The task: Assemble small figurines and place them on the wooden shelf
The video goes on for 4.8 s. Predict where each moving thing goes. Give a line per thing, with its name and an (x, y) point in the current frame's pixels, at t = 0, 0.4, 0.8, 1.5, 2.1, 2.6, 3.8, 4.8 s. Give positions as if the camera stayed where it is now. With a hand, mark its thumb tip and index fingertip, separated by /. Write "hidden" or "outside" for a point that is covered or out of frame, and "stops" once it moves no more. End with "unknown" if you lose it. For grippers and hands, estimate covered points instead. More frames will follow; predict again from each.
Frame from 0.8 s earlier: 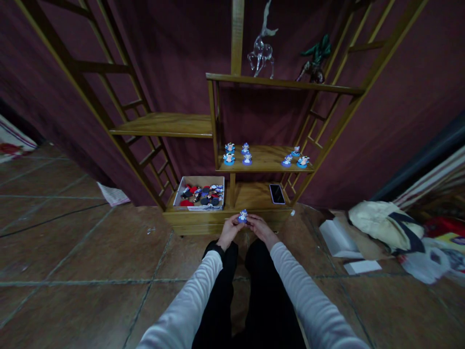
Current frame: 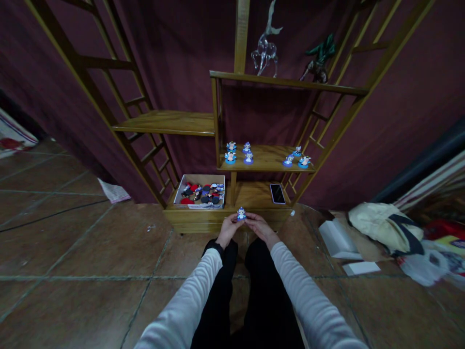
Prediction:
left hand: (246, 222)/(244, 216) (245, 221)/(244, 216) (246, 222)/(243, 216) (245, 219)/(242, 217) (241, 215)/(243, 220) (236, 213)/(241, 219) (243, 222)/(241, 213) (242, 218)/(242, 217)

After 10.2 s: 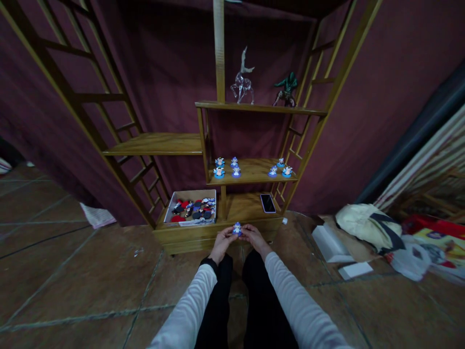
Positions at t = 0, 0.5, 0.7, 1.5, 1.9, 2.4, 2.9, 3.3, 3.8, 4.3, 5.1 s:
small purple and white figurine: (238, 230) (238, 232) (241, 232) (247, 232) (248, 233) (239, 231) (238, 229) (238, 228) (241, 229) stops

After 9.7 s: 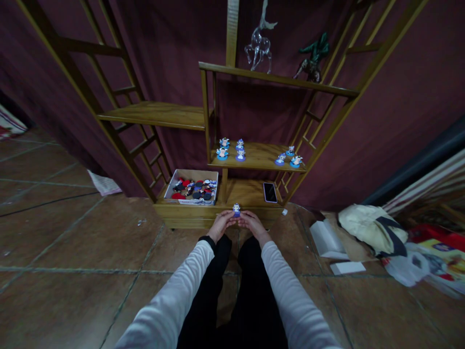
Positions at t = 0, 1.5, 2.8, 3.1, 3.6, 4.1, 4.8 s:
left hand: (235, 213)/(236, 214) (236, 218)/(234, 214) (235, 215)/(235, 212) (236, 214)/(236, 214) (236, 215)/(236, 214) (242, 221)/(241, 214) (240, 220)/(235, 215)

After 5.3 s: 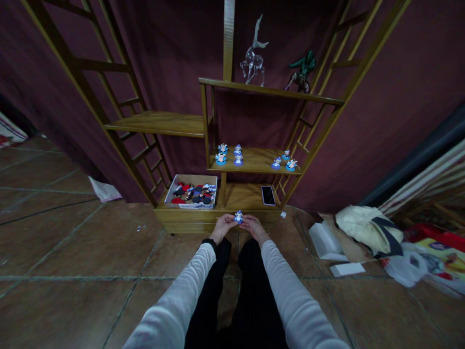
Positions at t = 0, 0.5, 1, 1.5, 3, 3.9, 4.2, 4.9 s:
left hand: (240, 224)/(236, 219) (235, 218)/(233, 217) (234, 220)/(233, 216) (234, 220)/(233, 216) (238, 223)/(235, 216) (233, 229)/(235, 225) (231, 230)/(238, 224) (239, 225)/(237, 220)

